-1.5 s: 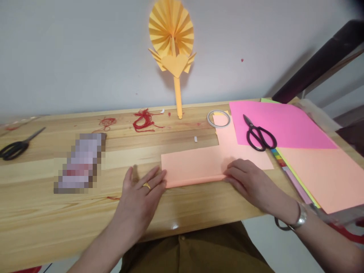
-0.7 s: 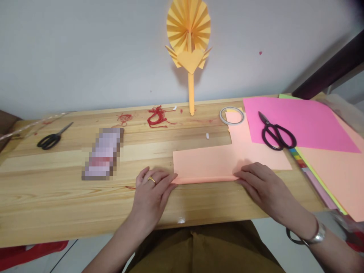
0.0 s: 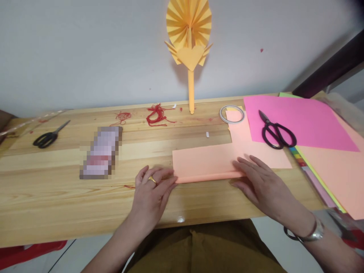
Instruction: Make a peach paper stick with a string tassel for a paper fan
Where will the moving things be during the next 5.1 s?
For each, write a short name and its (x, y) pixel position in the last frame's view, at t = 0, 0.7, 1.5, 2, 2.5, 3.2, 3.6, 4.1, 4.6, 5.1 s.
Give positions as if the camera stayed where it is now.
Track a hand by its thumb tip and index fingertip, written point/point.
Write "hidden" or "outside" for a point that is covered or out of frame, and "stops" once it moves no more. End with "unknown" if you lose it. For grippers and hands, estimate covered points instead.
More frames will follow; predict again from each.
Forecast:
right hand: (235, 180)/(234, 163) (235, 178)/(232, 169) (234, 177)/(234, 165) (235, 176)/(231, 172) (236, 173)/(231, 169) (234, 173)/(232, 171) (234, 173)/(232, 171) (234, 172)/(231, 170) (234, 172)/(231, 170) (233, 168)/(230, 166)

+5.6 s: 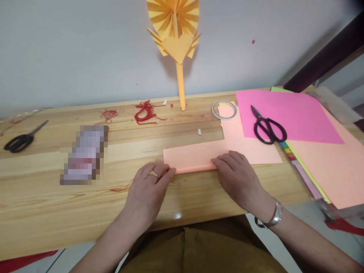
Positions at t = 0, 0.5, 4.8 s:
right hand: (224, 167)/(211, 162) (187, 172)/(185, 172) unknown

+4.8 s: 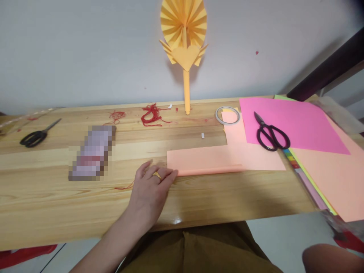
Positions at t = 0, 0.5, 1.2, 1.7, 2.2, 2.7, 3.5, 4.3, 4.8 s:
left hand: (162, 177)/(177, 173) (165, 175)/(173, 168) (167, 174)/(170, 169) (167, 174)/(170, 173) (168, 174)/(171, 172) (168, 173)/(171, 172) (167, 171)/(172, 171) (164, 177)/(171, 178) (159, 180)/(166, 175)

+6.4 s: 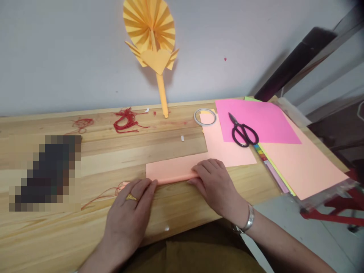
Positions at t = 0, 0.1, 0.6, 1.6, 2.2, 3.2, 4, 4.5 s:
orange string tassel: (118, 189) (118, 188) (118, 189) (98, 197) (101, 196) (102, 195) (101, 196) (99, 197)
left hand: (145, 196)/(157, 181) (145, 195)/(158, 181) (145, 195)/(158, 182) (149, 184)/(148, 176) (150, 184)/(152, 177) (144, 190)/(157, 179) stops
right hand: (191, 177)/(193, 174) (195, 177)/(196, 172) (210, 175)/(207, 165) (213, 173)/(207, 162) (184, 192)/(179, 175) (183, 180)/(179, 174) (226, 160)/(229, 162) (198, 172)/(193, 170)

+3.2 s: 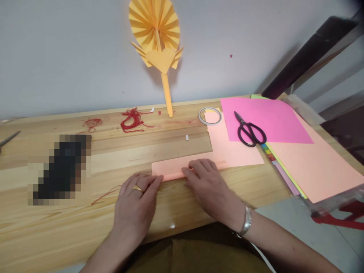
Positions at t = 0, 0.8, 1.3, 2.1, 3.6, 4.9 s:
peach paper sheet with rolled edge: (188, 166) (190, 166) (189, 166) (186, 174) stops
orange string tassel: (110, 192) (109, 192) (107, 193) (103, 197) (96, 200) (101, 197)
left hand: (149, 188)/(162, 177) (149, 188)/(161, 178) (148, 188)/(160, 179) (146, 194)/(159, 186) (147, 195)/(156, 191) (146, 194)/(155, 187)
right hand: (188, 179)/(183, 173) (232, 159)/(234, 162) (202, 171)/(197, 170) (207, 178)/(204, 179) (206, 178)/(203, 176) (179, 187)/(177, 172)

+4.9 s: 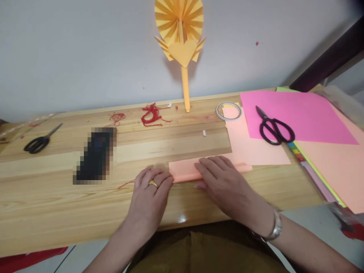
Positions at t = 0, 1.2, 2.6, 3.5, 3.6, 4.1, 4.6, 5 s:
peach paper sheet with rolled edge: (205, 168) (204, 165) (203, 166) (202, 164) stops
left hand: (165, 184)/(174, 178) (167, 184)/(177, 177) (167, 184)/(176, 180) (166, 174)/(175, 171) (167, 173)/(173, 172) (165, 178)/(170, 171) (166, 178)/(175, 171) (166, 179)/(176, 172)
right hand: (198, 180)/(196, 166) (182, 196)/(185, 164) (184, 196)/(183, 167) (190, 177)/(184, 173) (190, 176)/(184, 173) (190, 176)/(183, 170) (190, 178)/(183, 169) (181, 177)/(177, 172)

